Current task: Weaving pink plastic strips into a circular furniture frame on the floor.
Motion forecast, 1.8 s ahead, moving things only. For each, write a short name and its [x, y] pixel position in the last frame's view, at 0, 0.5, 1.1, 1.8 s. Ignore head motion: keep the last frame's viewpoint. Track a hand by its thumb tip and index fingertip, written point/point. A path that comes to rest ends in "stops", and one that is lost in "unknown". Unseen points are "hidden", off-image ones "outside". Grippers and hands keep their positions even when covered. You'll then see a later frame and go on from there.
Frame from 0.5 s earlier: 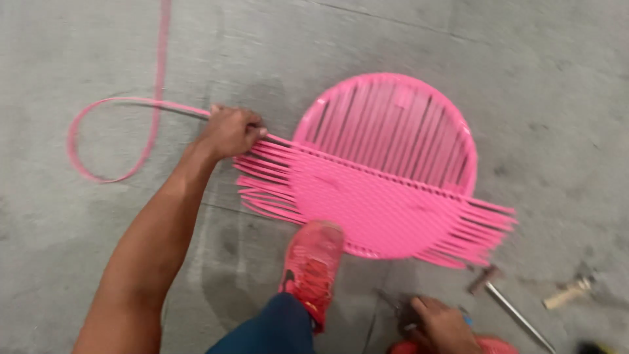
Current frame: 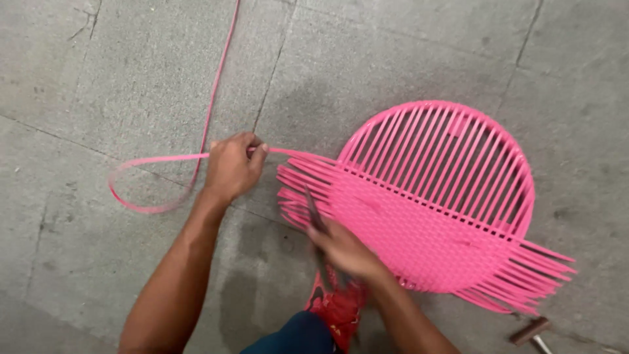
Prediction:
round pink woven frame: [432, 197] [432, 197] [440, 204] [472, 181]
long pink plastic strip: [174, 205] [171, 216] [238, 234] [238, 234]
green-handled snips: [320, 239] [279, 202] [503, 326] [515, 331]
left hand: [265, 149]/[260, 150] [263, 152]/[257, 152] [379, 168]/[352, 148] [388, 136]/[373, 123]
right hand: [312, 233]/[312, 240] [275, 185]/[270, 193] [488, 321]/[504, 324] [532, 261]/[500, 268]

